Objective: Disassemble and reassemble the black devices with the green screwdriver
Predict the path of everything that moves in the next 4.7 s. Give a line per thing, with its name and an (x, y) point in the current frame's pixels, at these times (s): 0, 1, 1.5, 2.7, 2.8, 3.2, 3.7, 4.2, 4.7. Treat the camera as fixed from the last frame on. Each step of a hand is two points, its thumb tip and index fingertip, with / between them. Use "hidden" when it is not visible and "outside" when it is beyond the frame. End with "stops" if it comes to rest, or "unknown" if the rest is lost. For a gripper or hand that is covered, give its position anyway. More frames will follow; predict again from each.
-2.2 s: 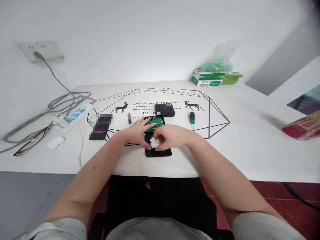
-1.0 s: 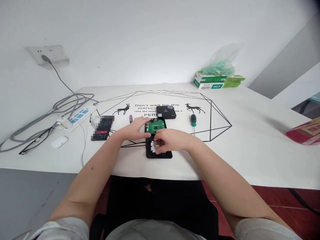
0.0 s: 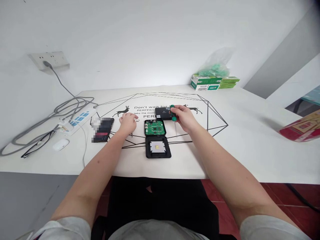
green and black screwdriver: (174, 114) (152, 120) (162, 112) (161, 113) (159, 113) (152, 122) (152, 125) stops
tiny screw: hidden hidden (142, 121) (150, 129) (150, 133) (152, 141) (151, 143) hidden hidden
left hand: (133, 122)/(138, 120) (133, 121)/(136, 121) (141, 116)/(142, 118) (149, 132)/(148, 132) (149, 136)/(149, 136) (149, 142)/(150, 144) stops
right hand: (169, 108)/(171, 110) (151, 121)/(156, 117) (165, 110)/(171, 108) (164, 111)/(163, 99) (161, 114)/(159, 100) (154, 123)/(147, 111) (153, 125)/(145, 114) (150, 129)/(147, 117) (152, 127)/(146, 117)

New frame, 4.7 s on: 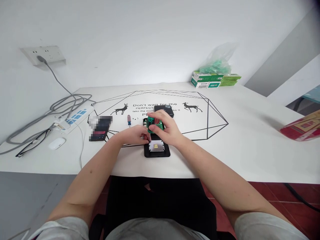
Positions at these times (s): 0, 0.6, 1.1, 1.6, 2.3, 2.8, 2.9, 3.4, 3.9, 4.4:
left hand: (147, 142)/(149, 144) (148, 147)/(154, 131) (148, 147)/(151, 130) (149, 148)/(150, 131) (148, 147)/(151, 131) stops
right hand: (150, 125)/(145, 115) (150, 125)/(156, 115) (152, 122)/(150, 115) (155, 119)/(154, 113) (153, 122)/(149, 114) (156, 118)/(154, 114) (155, 119)/(155, 115) (153, 120)/(150, 114) (150, 121)/(151, 115) (150, 122)/(150, 116)

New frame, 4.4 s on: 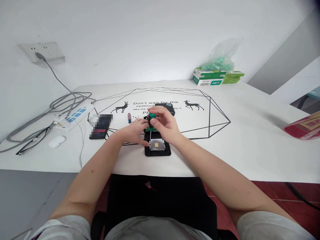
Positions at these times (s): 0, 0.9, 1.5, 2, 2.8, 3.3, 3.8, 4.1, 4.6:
green and black screwdriver: (151, 122) (151, 123) (150, 117) (150, 117) (163, 109) (164, 109) (156, 117) (151, 125) (150, 128)
tiny screw: (133, 117) (133, 117) (133, 117) (133, 117) (143, 117) (144, 120) (152, 141) (151, 147) hidden
right hand: (151, 120)/(150, 114) (149, 123)/(150, 116) (154, 115)/(156, 111) (150, 118)/(152, 114) (167, 105)/(172, 102) (166, 107)/(170, 101) (156, 118)/(153, 103) (150, 127)/(144, 114) (150, 131)/(144, 119)

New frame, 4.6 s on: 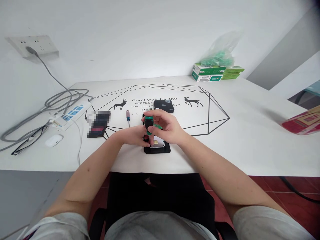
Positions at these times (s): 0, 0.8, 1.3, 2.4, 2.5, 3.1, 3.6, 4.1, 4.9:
green and black screwdriver: (149, 125) (153, 126) (154, 124) (156, 125) (155, 125) stops
left hand: (148, 146)/(152, 147) (149, 143)/(153, 143) (148, 128)/(149, 125) (148, 139)/(152, 122) (148, 139)/(151, 123) (148, 139)/(151, 121) (148, 139)/(151, 121) (147, 139)/(151, 121) (147, 129)/(145, 118)
right hand: (149, 128)/(143, 116) (157, 122)/(148, 118) (148, 130)/(157, 118) (150, 125)/(156, 116) (149, 128)/(156, 117) (157, 123)/(147, 116) (153, 123)/(149, 116) (154, 123)/(150, 117) (148, 127)/(149, 116)

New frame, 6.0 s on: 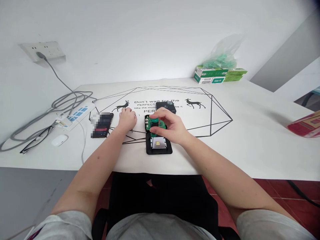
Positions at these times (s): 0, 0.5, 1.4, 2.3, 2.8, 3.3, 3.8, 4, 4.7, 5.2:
green and black screwdriver: (154, 125) (156, 126) (152, 125) (171, 107) (171, 107) (173, 109) (167, 119) (168, 120) (170, 120) (172, 121)
tiny screw: (136, 116) (136, 116) (147, 113) (155, 127) (155, 126) (160, 128) (165, 139) stops
left hand: (135, 116)/(136, 116) (136, 116)/(137, 117) (149, 117)/(148, 116) (154, 130)/(154, 128) (156, 131)/(155, 128) (160, 133)/(158, 131) (164, 141)/(166, 142) (164, 141)/(167, 141) (162, 141)/(166, 144) (163, 140)/(166, 143)
right hand: (149, 130)/(149, 120) (146, 134)/(152, 120) (146, 130)/(149, 118) (171, 103)/(179, 92) (171, 103)/(181, 94) (171, 104)/(180, 95) (162, 117)/(167, 112) (166, 116)/(169, 112) (162, 116)/(173, 115) (163, 115)/(174, 116)

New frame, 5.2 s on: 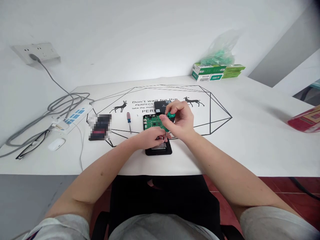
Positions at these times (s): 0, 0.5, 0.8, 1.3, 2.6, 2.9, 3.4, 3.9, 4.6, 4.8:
left hand: (162, 140)/(165, 143) (163, 138)/(167, 142) (164, 139)/(167, 141) (164, 139)/(170, 138) (162, 144)/(168, 142) (163, 142)/(165, 143) (160, 135)/(163, 138) (144, 121)/(147, 121) (152, 130)/(149, 119) (154, 139)/(151, 119)
right hand: (161, 116)/(172, 115) (164, 108)/(175, 106) (161, 109)/(170, 105) (160, 108)/(170, 105) (157, 118)/(167, 112) (154, 125)/(166, 115) (170, 116)/(168, 116) (156, 121)/(168, 115) (162, 117)/(164, 112) (159, 118)/(169, 113)

